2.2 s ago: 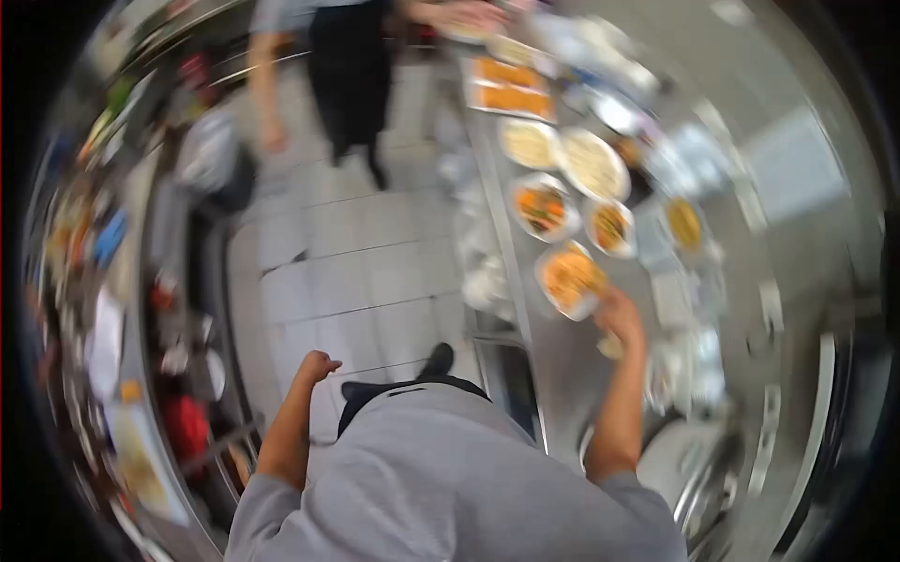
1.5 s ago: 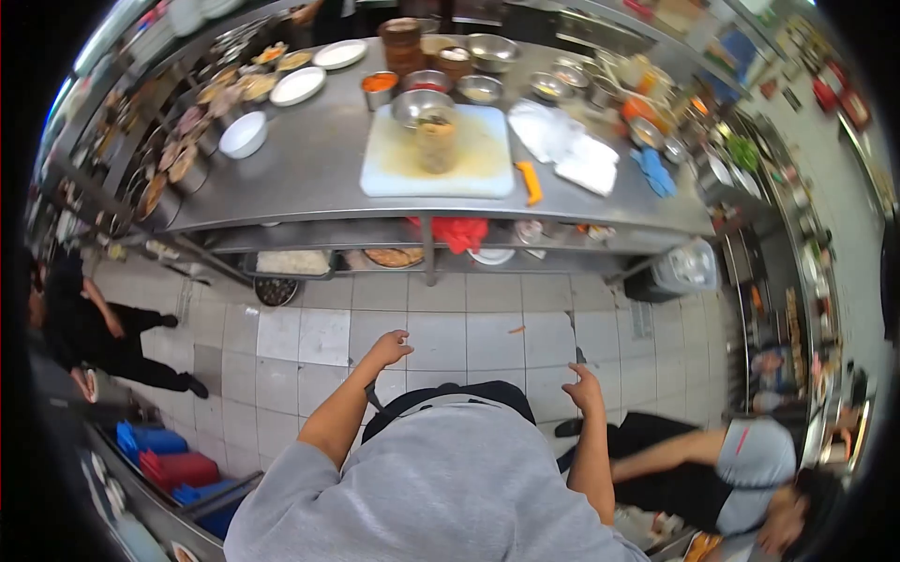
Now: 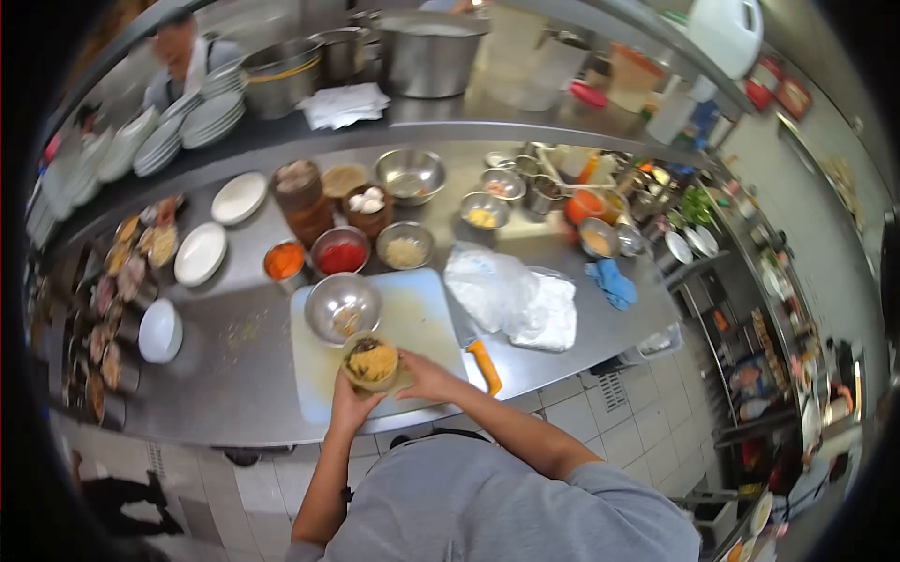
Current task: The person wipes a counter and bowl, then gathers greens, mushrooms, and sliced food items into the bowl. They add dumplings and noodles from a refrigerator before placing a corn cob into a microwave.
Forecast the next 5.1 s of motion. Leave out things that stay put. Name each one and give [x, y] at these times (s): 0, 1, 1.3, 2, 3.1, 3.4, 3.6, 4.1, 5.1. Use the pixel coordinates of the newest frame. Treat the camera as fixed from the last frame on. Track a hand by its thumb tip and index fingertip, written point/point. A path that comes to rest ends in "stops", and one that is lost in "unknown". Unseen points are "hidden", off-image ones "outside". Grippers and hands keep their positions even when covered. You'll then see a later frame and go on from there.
tall clear plastic tub of food: [371, 362] [666, 119] [665, 95] [629, 69] [634, 74] [635, 77] [636, 79] [635, 86] [635, 86]
left hand: [388, 393]/[358, 360] [697, 142]/[669, 113] [698, 112]/[670, 96] [657, 83]/[633, 57] [663, 91]/[639, 66] [665, 96]/[639, 71] [666, 97]/[637, 69] [681, 170]/[671, 160] [514, 386]/[505, 368]
right hand: [395, 396]/[389, 346] [711, 261]/[716, 233] [720, 259]/[720, 238] [700, 256]/[698, 234] [693, 259]/[690, 237] [692, 262]/[688, 240] [690, 266]/[686, 244] [682, 279]/[675, 264] [609, 391]/[600, 375]

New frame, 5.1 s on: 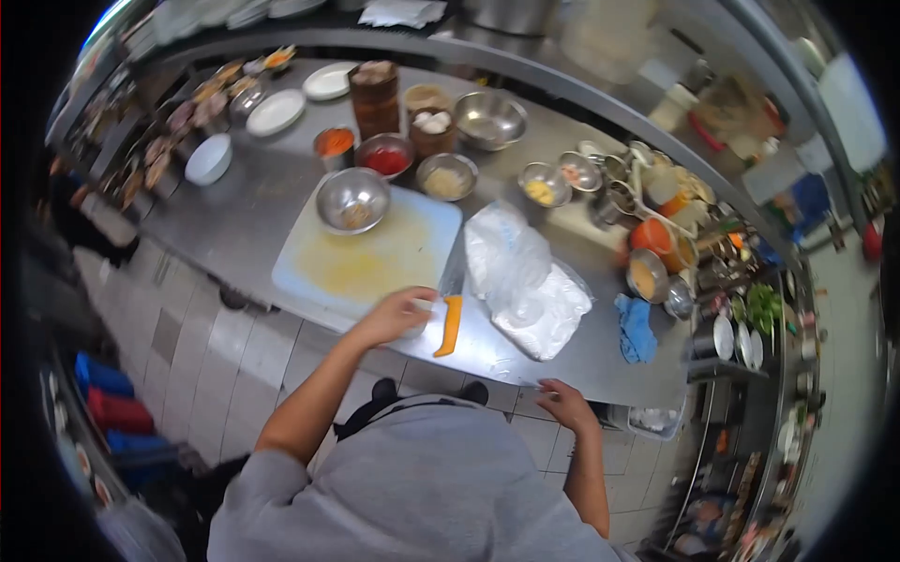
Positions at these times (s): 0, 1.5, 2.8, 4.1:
steel mixing bowl: [353, 201] [713, 445] [681, 410] [641, 382]
blue cleaning cloth: [636, 329] [636, 329] [642, 322] [610, 396]
left hand: [430, 319]/[436, 298] [642, 429]/[647, 405] [664, 364]/[668, 343] [648, 414]/[645, 414]
right hand: [538, 402]/[543, 382] [720, 459]/[706, 444] [678, 442]/[688, 442] [659, 423]/[669, 416]

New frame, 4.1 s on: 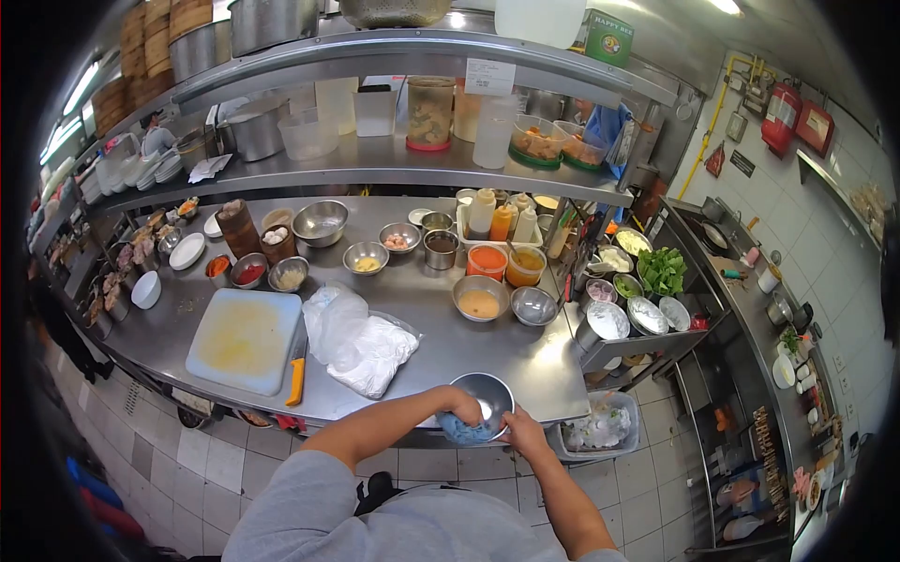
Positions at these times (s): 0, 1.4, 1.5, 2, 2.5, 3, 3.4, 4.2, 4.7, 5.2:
steel mixing bowl: [481, 403] [547, 376] stops
blue cleaning cloth: [463, 427] [478, 432] [472, 443] [394, 450] [259, 454] [251, 353] [177, 320] [129, 361] [196, 307] [140, 347]
left hand: [469, 428]/[477, 431] [487, 449]/[488, 422] [476, 446]/[474, 421] [397, 443]/[404, 434] [224, 436]/[249, 440] [165, 461]/[173, 458] [148, 436]/[154, 438] [160, 475]/[165, 479] [144, 472]/[147, 475] [139, 449]/[142, 450]
right hand: [497, 437]/[506, 426] [510, 418]/[475, 418] [505, 423]/[467, 424] [409, 443]/[400, 447] [252, 457]/[257, 429] [238, 352]/[238, 329] [167, 316]/[165, 304] [126, 352]/[120, 350] [181, 321]/[183, 307] [134, 351]/[131, 342]

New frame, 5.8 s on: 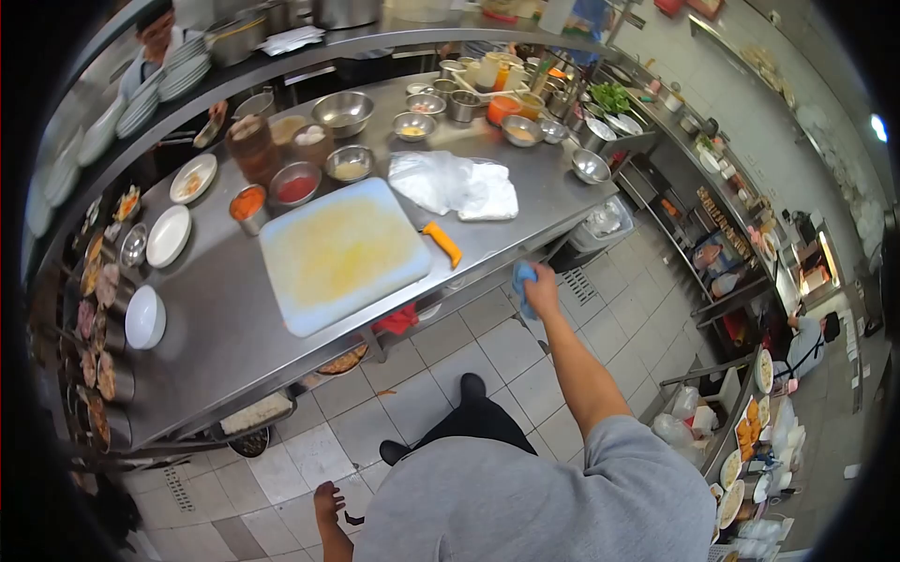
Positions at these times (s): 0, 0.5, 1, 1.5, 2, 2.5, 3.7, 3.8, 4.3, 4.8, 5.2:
steel mixing bowl: [589, 167] [589, 167] [589, 167] [589, 167] [594, 161] [593, 149] [594, 148] [592, 147] [593, 144] [596, 144] [600, 142]
blue cleaning cloth: [525, 287] [546, 198] [556, 187] [566, 165] [557, 164] stops
left hand: [332, 483]/[331, 480] [458, 386]/[453, 388] [563, 222]/[559, 222] [602, 138]/[591, 121] [615, 131]/[602, 132] [619, 127]/[613, 125] [612, 132]/[606, 132] stops
right hand: [527, 281]/[528, 264] [572, 182]/[570, 172] [592, 178]/[585, 166] [614, 139]/[606, 135] [637, 84]/[636, 80] [631, 76]/[631, 75] [635, 81]/[635, 79] [637, 81]/[636, 79] [637, 79]/[636, 78] [642, 81]/[638, 77] [636, 77]/[634, 79]

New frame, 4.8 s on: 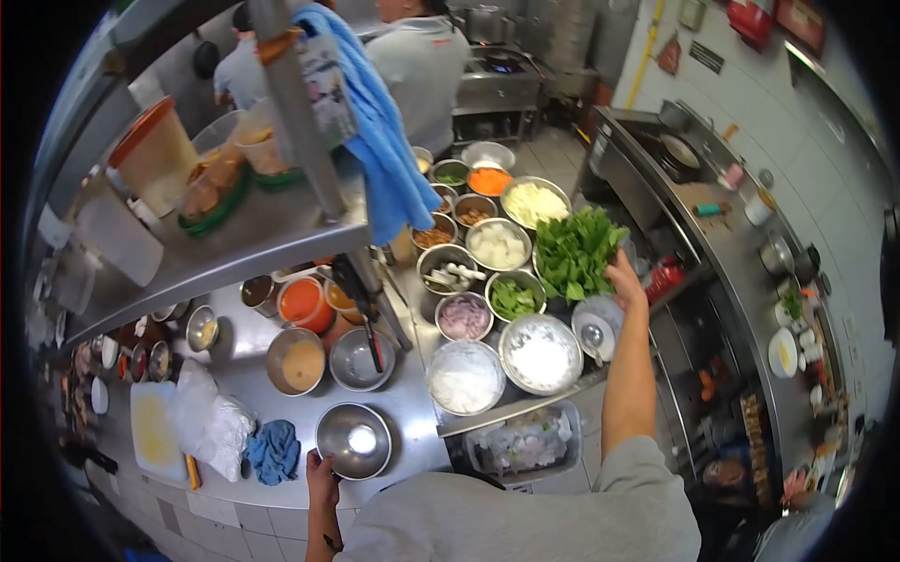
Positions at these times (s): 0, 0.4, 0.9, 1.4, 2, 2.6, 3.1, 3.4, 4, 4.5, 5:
bok choy head: hidden [612, 238] [632, 239] [593, 250] [318, 451] [314, 437] stops
bok choy head: hidden hidden hidden [624, 241] [407, 397] [366, 430] [339, 429] stops
left hand: [329, 456]/[323, 449] [335, 458]/[329, 451] [333, 452]/[327, 445] [322, 457]/[305, 440] [326, 465]/[331, 447] [320, 465]/[310, 444] [293, 465]/[298, 457] [294, 495]/[295, 487] [311, 524]/[310, 520] [322, 536]/[322, 532] [308, 531]/[321, 529]
right hand: [602, 266]/[606, 243] [601, 241]/[607, 241] [638, 222]/[635, 222] [636, 221]/[615, 221] [368, 409]/[359, 408] [344, 476]/[345, 459] [517, 267]/[513, 254] [515, 251]/[514, 247] [516, 271]/[505, 251] [498, 249]/[500, 243] [441, 429]/[441, 418]

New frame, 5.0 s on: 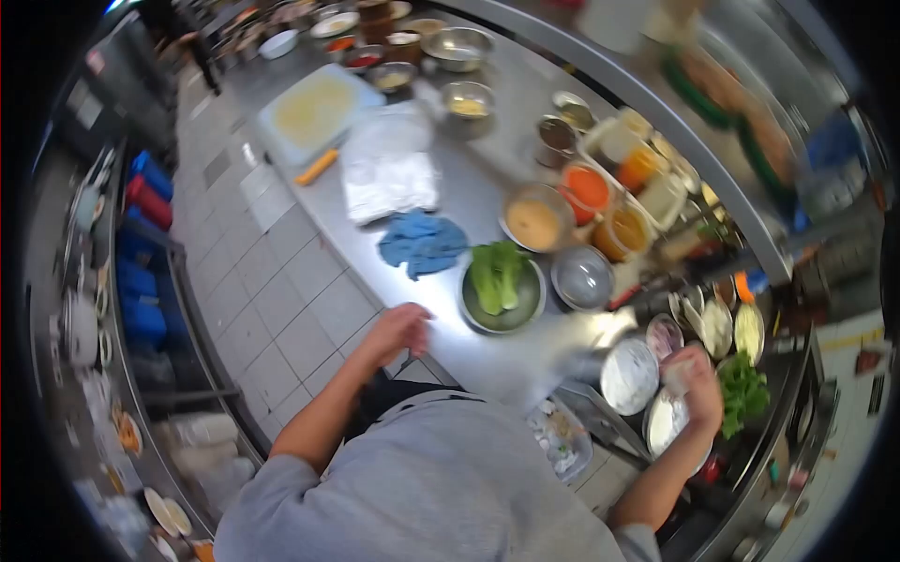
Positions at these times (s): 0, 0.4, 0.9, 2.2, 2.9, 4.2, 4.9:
blue cleaning cloth: [422, 243] [422, 243] [422, 243] [422, 243] [422, 243] [378, 229] [265, 239]
orange-handled knife: [332, 155] [332, 155] [332, 155] [305, 160] [330, 185] [301, 303] [240, 240]
white radish chunk: [678, 379] [359, 339] [276, 319] [314, 118] [318, 108] [321, 120] [321, 120]
white radish chunk: hidden hidden [339, 251] hidden hidden [317, 112] [317, 112]
left hand: [418, 309]/[428, 319] [313, 310]/[343, 319] [229, 294]/[238, 295] [274, 103]/[284, 91] [284, 99]/[292, 84] [330, 213]/[343, 214] [204, 227]/[219, 210]
right hand: [678, 367]/[674, 359] [313, 356]/[312, 325] [271, 262]/[282, 242] [263, 154]/[278, 152] [272, 189]/[286, 173] [244, 280]/[258, 288] [200, 232]/[212, 231]

